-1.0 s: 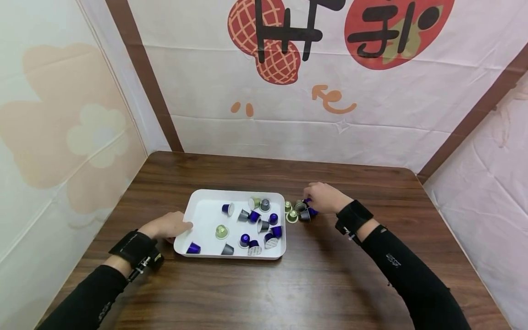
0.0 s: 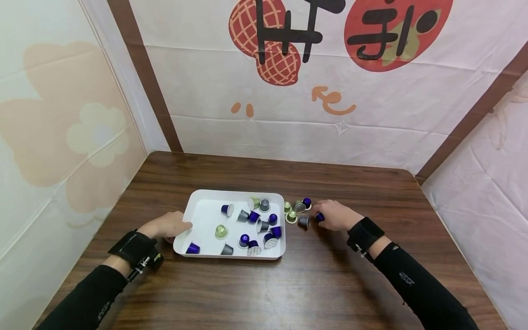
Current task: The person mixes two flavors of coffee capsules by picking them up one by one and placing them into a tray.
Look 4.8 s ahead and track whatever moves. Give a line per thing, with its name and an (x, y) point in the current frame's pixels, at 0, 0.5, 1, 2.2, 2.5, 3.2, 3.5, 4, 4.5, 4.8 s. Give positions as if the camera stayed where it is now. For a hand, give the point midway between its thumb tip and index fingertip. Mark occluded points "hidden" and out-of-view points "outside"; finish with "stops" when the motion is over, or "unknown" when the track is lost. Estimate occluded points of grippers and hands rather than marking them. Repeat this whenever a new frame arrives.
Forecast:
blue coffee capsule: (319, 217) (313, 207) (287, 206) (243, 218) (238, 222) (246, 226) stops
right hand: (305, 219) (296, 210) (271, 210) (231, 221) (224, 224) (280, 207) (289, 212) (292, 220) (293, 221) (286, 214)

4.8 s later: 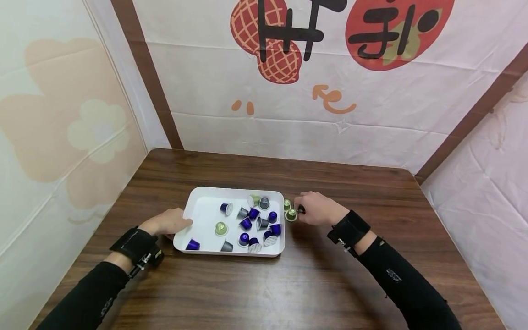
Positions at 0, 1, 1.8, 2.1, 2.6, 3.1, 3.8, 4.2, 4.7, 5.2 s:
gray coffee capsule: (301, 210) (253, 204) (221, 210) (217, 211) (220, 217) stops
right hand: (286, 212) (238, 207) (207, 212) (203, 213) (216, 206) (259, 192) (284, 200) (285, 207) (287, 208) (287, 200)

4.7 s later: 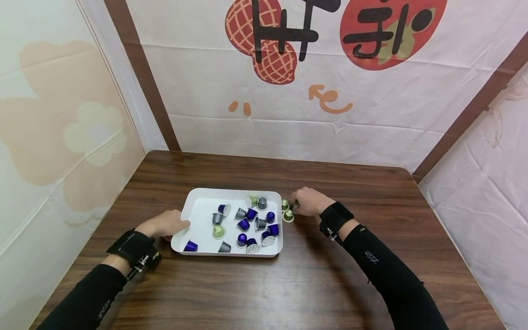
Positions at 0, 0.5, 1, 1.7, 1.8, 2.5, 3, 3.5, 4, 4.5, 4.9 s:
green coffee capsule: (295, 204) (297, 198) (286, 192) (251, 195) (248, 196) (238, 197) (237, 203) stops
right hand: (284, 208) (284, 200) (271, 195) (238, 196) (234, 197) (224, 198) (239, 193) (275, 200) (277, 216) (281, 221) (281, 215)

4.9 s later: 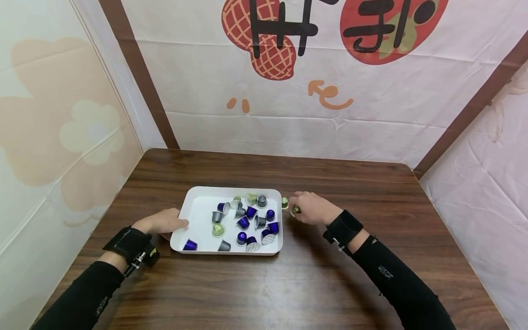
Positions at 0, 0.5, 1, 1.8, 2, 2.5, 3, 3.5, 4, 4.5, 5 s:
green coffee capsule: (295, 211) (282, 201) (254, 203) (225, 221) (216, 227) (206, 231) (205, 245) stops
right hand: (281, 213) (269, 203) (242, 206) (213, 224) (205, 228) (193, 232) (204, 220) (252, 198) (272, 200) (272, 202) (273, 204)

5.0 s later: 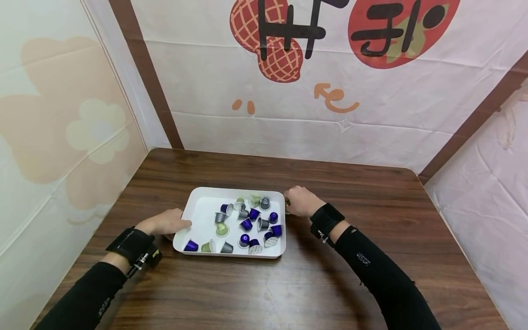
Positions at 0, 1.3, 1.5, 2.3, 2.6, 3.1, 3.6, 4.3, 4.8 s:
green coffee capsule: (287, 203) (290, 197) (282, 198) (232, 215) (217, 222) (209, 225) (198, 226) stops
right hand: (276, 206) (276, 199) (268, 198) (221, 214) (206, 221) (197, 225) (203, 219) (265, 194) (293, 196)

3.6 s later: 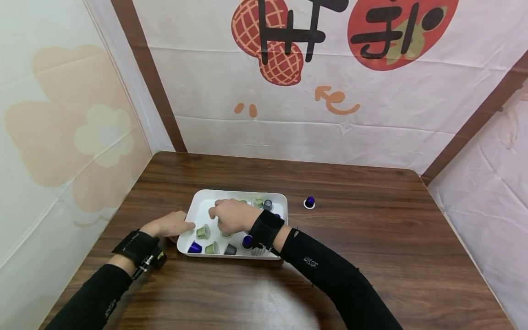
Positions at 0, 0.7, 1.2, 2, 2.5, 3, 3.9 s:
blue coffee capsule: (309, 203) (309, 203) (309, 203) (307, 203) (296, 190) (268, 187) (227, 197)
right hand: (207, 221) (267, 195) (295, 198) (294, 205) (282, 193) (253, 191) (214, 201)

